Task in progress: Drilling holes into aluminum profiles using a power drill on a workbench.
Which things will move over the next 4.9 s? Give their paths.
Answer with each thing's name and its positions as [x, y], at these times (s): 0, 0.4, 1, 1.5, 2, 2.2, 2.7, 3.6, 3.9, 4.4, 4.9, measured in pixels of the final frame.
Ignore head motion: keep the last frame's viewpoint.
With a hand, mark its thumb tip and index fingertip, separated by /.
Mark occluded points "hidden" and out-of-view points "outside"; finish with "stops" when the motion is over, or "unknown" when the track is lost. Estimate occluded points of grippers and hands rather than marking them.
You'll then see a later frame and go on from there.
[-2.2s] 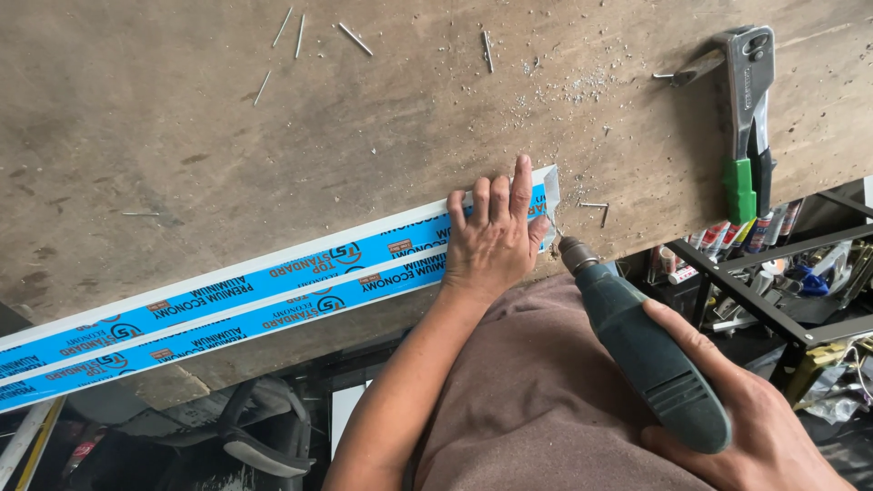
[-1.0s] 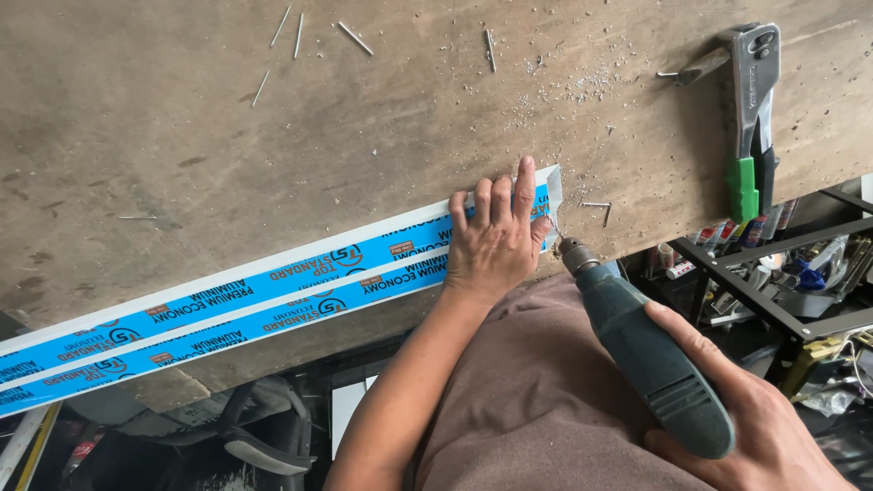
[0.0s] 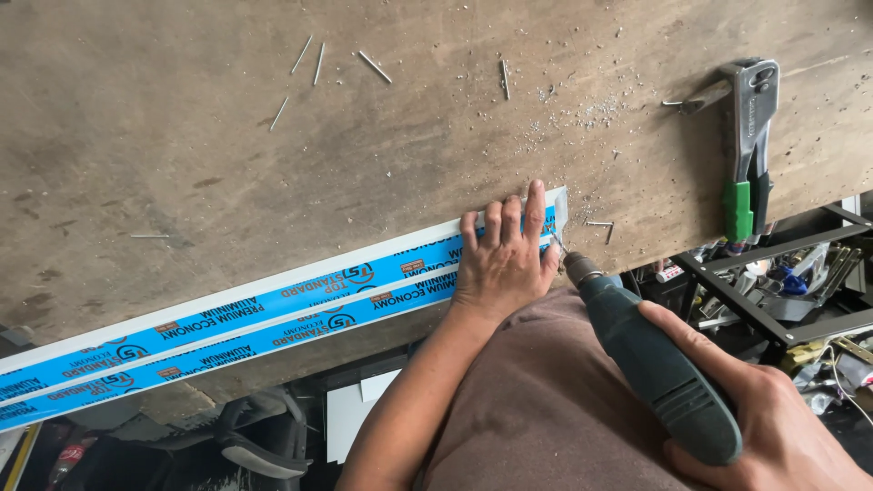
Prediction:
dark teal power drill: [651, 359] [648, 358] [626, 346] [709, 382] [690, 404] [684, 405] [667, 365] [653, 353] [651, 355] [644, 354] [639, 347]
left hand: [554, 245]/[535, 182] [553, 244]/[534, 182] [553, 250]/[536, 182] [534, 277]/[512, 190] [663, 299]/[732, 327] [656, 288]/[673, 318] [554, 239]/[535, 195] [555, 222]/[529, 203] [553, 220]/[529, 201] [535, 239]/[528, 195] [534, 240]/[529, 190]
right hand: [674, 445]/[639, 304] [676, 443]/[636, 302] [647, 431]/[625, 289] [697, 459]/[737, 336] [695, 465]/[708, 364] [691, 487]/[692, 372] [680, 452]/[677, 325] [666, 445]/[664, 311] [661, 440]/[654, 312] [659, 437]/[644, 295] [661, 434]/[640, 285]

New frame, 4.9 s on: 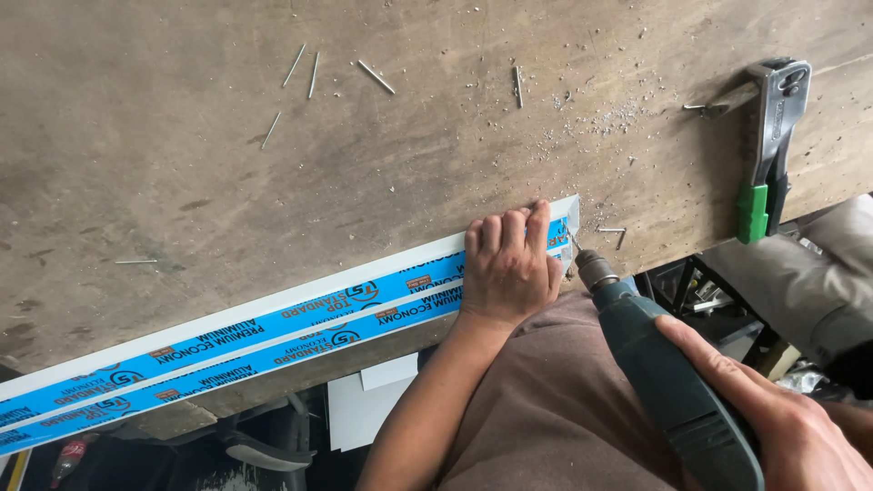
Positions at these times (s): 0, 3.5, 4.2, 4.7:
dark teal power drill: [663, 374] [739, 409] [753, 377] [734, 366]
aluminum profile with blue film: [280, 316] hidden [320, 332] [322, 336]
aluminum profile with blue film: [280, 353] hidden [298, 289] [299, 293]
right hand: [687, 464]/[664, 308] [739, 487]/[741, 368] [748, 463]/[754, 333] [736, 451]/[735, 319]

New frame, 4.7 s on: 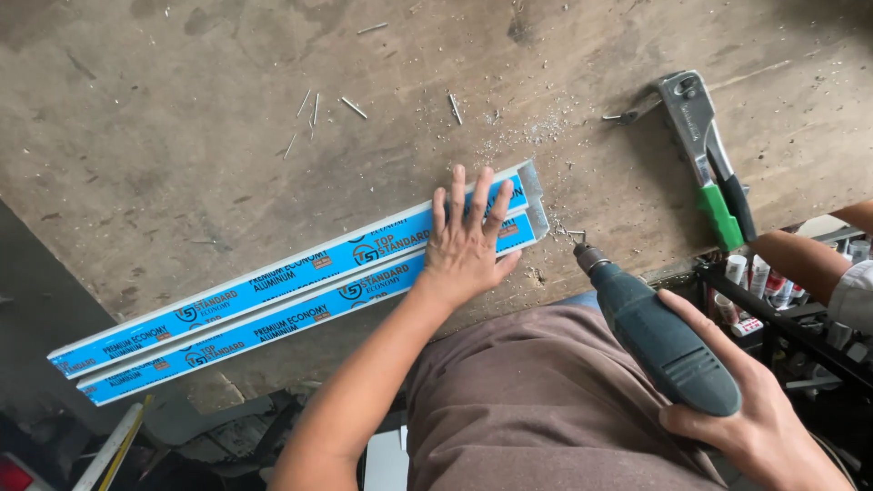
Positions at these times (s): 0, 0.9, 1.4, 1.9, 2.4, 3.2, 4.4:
dark teal power drill: [657, 333] [617, 365] [616, 367] [613, 368] [592, 355] [591, 357] [568, 377]
left hand: [521, 253]/[509, 182] [536, 248]/[510, 184] [533, 248]/[508, 184] [532, 246]/[507, 184] [526, 252]/[508, 185] [524, 251]/[507, 186] [530, 288]/[587, 315]
right hand: [663, 419]/[659, 289] [632, 456]/[624, 318] [629, 457]/[621, 323] [630, 461]/[621, 323] [611, 432]/[590, 302] [615, 446]/[589, 300] [593, 472]/[576, 347]

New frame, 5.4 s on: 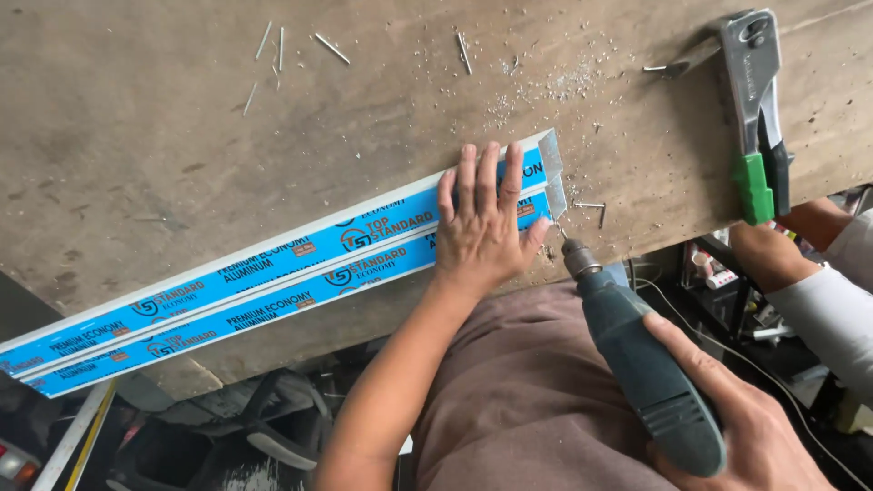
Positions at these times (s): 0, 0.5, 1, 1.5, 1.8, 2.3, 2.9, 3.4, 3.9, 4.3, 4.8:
dark teal power drill: [642, 357] [639, 349] [635, 348] [622, 346] [619, 347] [624, 344] [605, 324] [707, 349] [704, 368] [703, 357] [666, 339]
aluminum profile with blue film: [297, 296] [297, 296] [297, 296] [297, 296] [297, 296] [297, 296] [297, 296] [297, 296] [288, 293] [296, 298] [286, 317]
left hand: [549, 221]/[513, 147] [543, 204]/[513, 141] [542, 202]/[512, 141] [534, 214]/[512, 140] [534, 216]/[513, 141] [531, 217]/[514, 142] [531, 215]/[513, 141] [517, 270]/[543, 232] [505, 280]/[539, 243] [527, 274]/[553, 234] [541, 182]/[503, 110]
right hand: [662, 446]/[650, 310] [652, 438]/[648, 301] [642, 440]/[645, 299] [628, 435]/[628, 285] [638, 435]/[618, 283] [646, 445]/[621, 278] [623, 420]/[608, 263] [707, 460]/[716, 296] [696, 467]/[714, 318] [694, 456]/[708, 306] [666, 441]/[669, 290]

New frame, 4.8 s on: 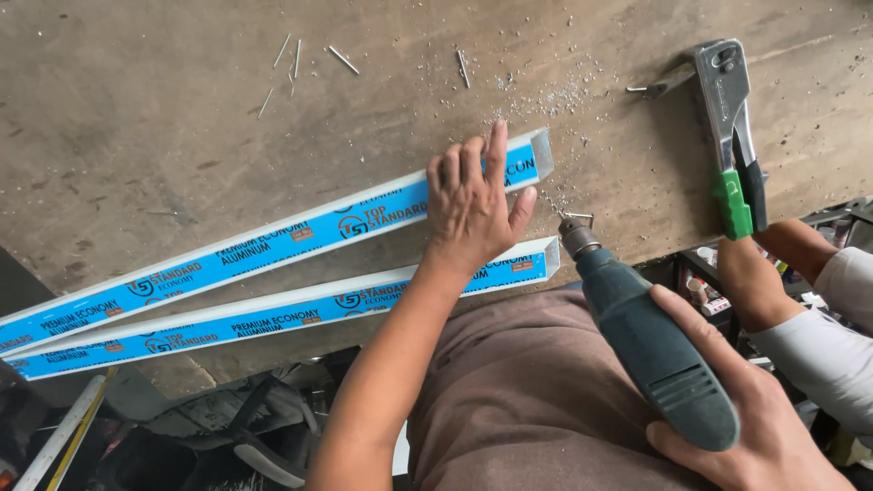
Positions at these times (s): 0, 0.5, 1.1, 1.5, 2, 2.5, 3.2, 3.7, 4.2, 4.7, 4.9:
dark teal power drill: [648, 338] [630, 330] [627, 326] [616, 324] [609, 319] [611, 298] [628, 283] [623, 356] [626, 388] [639, 309] [636, 312]
left hand: [533, 190]/[499, 122] [538, 195]/[503, 140] [535, 189]/[503, 140] [531, 189]/[503, 139] [528, 187]/[504, 142] [507, 179]/[505, 140] [506, 180]/[506, 139] [522, 236]/[589, 249] [564, 271]/[588, 305] [538, 177]/[514, 135] [540, 174]/[509, 157]
right hand: [647, 437]/[650, 292] [650, 427]/[640, 273] [642, 425]/[634, 271] [639, 420]/[624, 266] [618, 401]/[611, 260] [606, 380]/[609, 232] [651, 335]/[633, 229] [679, 443]/[629, 330] [642, 476]/[609, 339] [660, 400]/[647, 267] [666, 400]/[647, 262]

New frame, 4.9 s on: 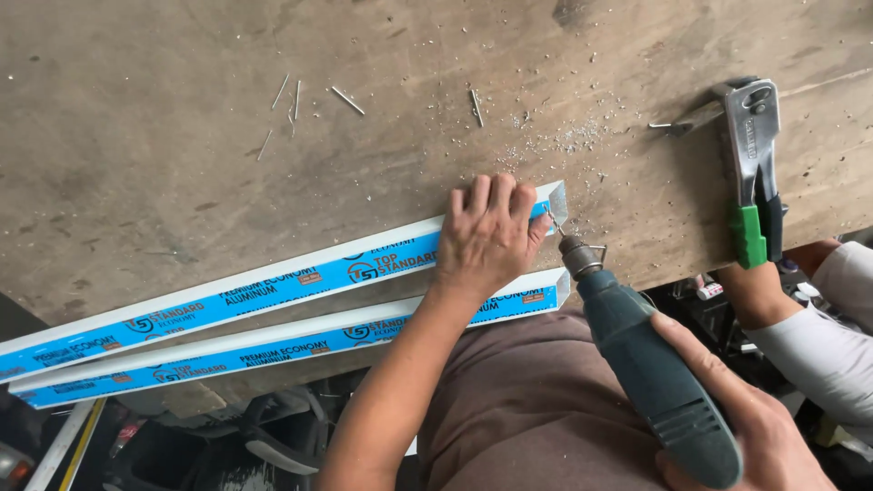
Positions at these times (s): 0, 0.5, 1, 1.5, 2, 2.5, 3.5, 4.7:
dark teal power drill: [648, 360] [642, 361] [629, 367] [620, 363] [630, 359] [630, 353] [763, 454] [727, 423]
aluminum profile with blue film: [297, 348] [297, 348] [297, 348] [297, 348] [297, 348] [297, 348] [298, 315] [391, 352]
aluminum profile with blue film: [284, 282] [286, 277] [280, 275] [270, 267] [271, 266] [264, 276] [286, 349] [286, 349]
left hand: [551, 214]/[519, 195] [550, 211]/[516, 195] [529, 233]/[517, 195] [521, 229]/[514, 188] [520, 228]/[516, 188] [523, 232]/[518, 193] [460, 287]/[501, 237] [465, 313]/[461, 209]
right hand: [677, 449]/[661, 310] [670, 452]/[652, 310] [629, 457]/[626, 304] [619, 459]/[622, 299] [633, 441]/[632, 299] [646, 434]/[620, 285] outside/[782, 409] outside/[742, 380]

